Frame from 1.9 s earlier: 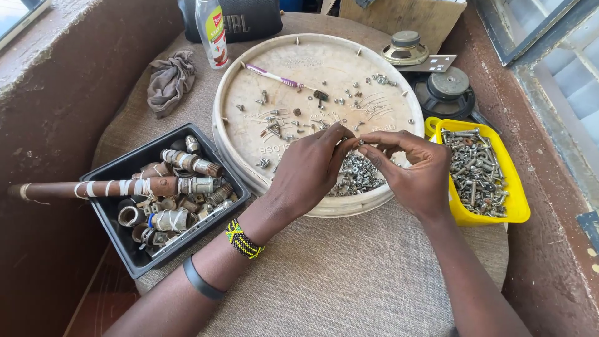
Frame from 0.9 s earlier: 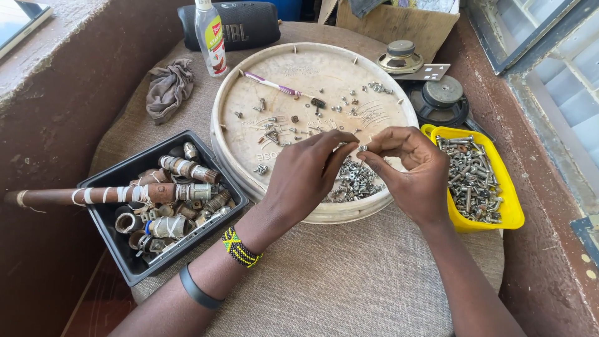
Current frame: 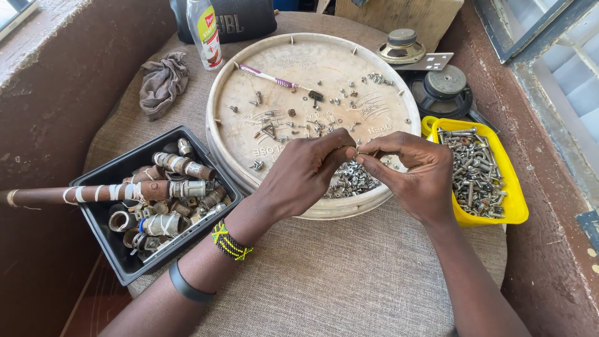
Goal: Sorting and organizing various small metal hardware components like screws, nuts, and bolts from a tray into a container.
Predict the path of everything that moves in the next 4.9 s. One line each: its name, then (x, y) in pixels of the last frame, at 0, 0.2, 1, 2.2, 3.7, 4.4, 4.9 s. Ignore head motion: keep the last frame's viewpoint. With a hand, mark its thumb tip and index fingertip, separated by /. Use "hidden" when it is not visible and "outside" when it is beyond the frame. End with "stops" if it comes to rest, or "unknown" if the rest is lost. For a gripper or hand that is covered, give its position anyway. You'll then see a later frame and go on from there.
left hand: (351, 146)/(356, 155) (348, 142)/(351, 159) (348, 147)/(349, 162) (350, 143)/(349, 166) (351, 146)/(347, 168) (337, 150)/(333, 156) (349, 147)/(345, 154)

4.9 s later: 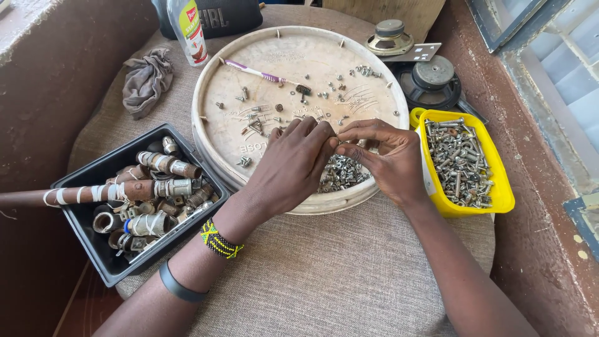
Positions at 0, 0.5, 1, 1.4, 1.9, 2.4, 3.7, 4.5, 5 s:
left hand: (332, 140)/(329, 147) (332, 139)/(330, 140) (334, 147)/(329, 144) (335, 146)/(330, 147) (331, 135)/(333, 148) (332, 128)/(335, 153) (341, 135)/(337, 145) stops
right hand: (332, 148)/(336, 135) (332, 149)/(338, 137) (334, 149)/(339, 138) (329, 153)/(341, 132) (328, 153)/(341, 124) (329, 154)/(346, 128) (335, 153)/(352, 128) stops

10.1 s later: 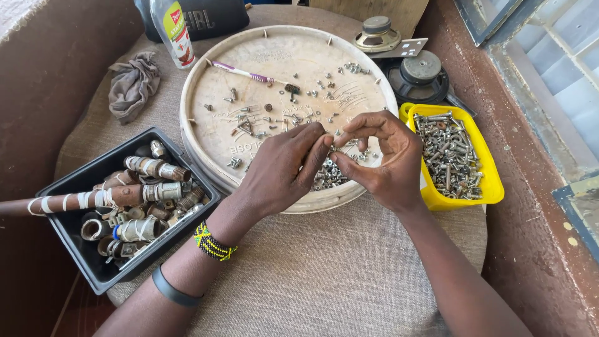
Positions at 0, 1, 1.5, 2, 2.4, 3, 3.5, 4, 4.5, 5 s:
left hand: (330, 137)/(326, 153) (334, 142)/(333, 138) (333, 143)/(332, 145) (333, 143)/(331, 144) (333, 139)/(330, 148) (334, 141)/(332, 146) (333, 143)/(330, 147) (333, 140)/(332, 145) (329, 141)/(329, 148) (333, 146)/(330, 142)

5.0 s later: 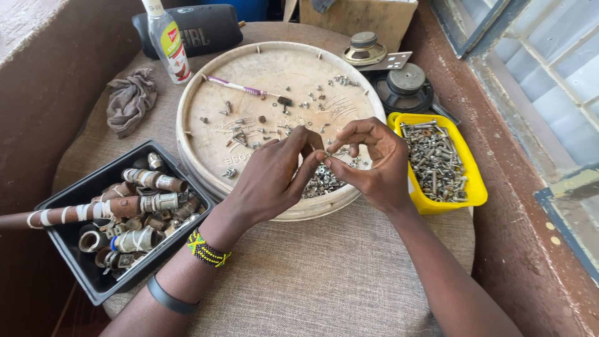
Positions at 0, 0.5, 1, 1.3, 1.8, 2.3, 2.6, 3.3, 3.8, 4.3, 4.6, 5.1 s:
small silver screw: (327, 154) (327, 156) (325, 157) (322, 159) (324, 157) (326, 156) (322, 156) (321, 158) (327, 156) (387, 139) (463, 166) hidden
left hand: (322, 154)/(320, 151) (322, 150)/(320, 155) (323, 149)/(318, 155) (320, 146)/(312, 164) (321, 147)/(313, 161) (322, 149)/(322, 153) (318, 146)/(311, 164) (317, 143)/(312, 166) (322, 154)/(321, 150) (311, 144)/(301, 163) (314, 149)/(300, 172) (344, 182)/(337, 191)
right hand: (322, 164)/(339, 139) (323, 163)/(338, 141) (321, 163)/(335, 142) (319, 166)/(333, 145) (320, 165)/(335, 143) (321, 163)/(339, 140) (321, 164)/(335, 143) (321, 165)/(335, 144) (323, 161)/(338, 140) (385, 145)/(394, 127) (467, 170)/(466, 160) (346, 219)/(347, 183)

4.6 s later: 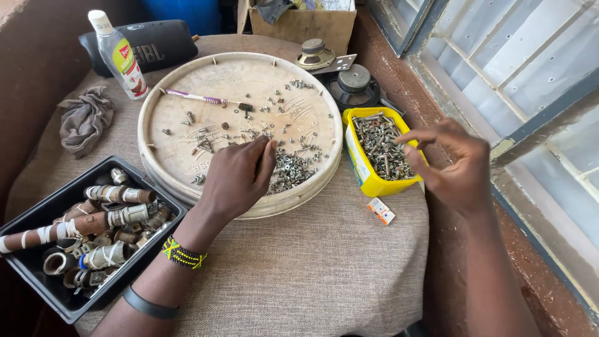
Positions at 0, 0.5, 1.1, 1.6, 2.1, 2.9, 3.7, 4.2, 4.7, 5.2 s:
left hand: (274, 146)/(264, 168) (303, 170)/(300, 181) (207, 114)/(222, 136) (206, 112)/(217, 133) (210, 111)/(223, 136) (243, 156)/(262, 132) (237, 169)/(251, 139) (248, 150)/(252, 134) (243, 163)/(253, 143) (242, 167)/(251, 145)
right hand: (405, 148)/(403, 140) (310, 204)/(307, 172) (422, 140)/(424, 139) (327, 188)/(319, 152) (267, 176)/(259, 163) (273, 144)/(259, 143) (265, 142)/(258, 139) (269, 141)/(260, 135) (265, 150)/(262, 146) (266, 147)/(261, 144)

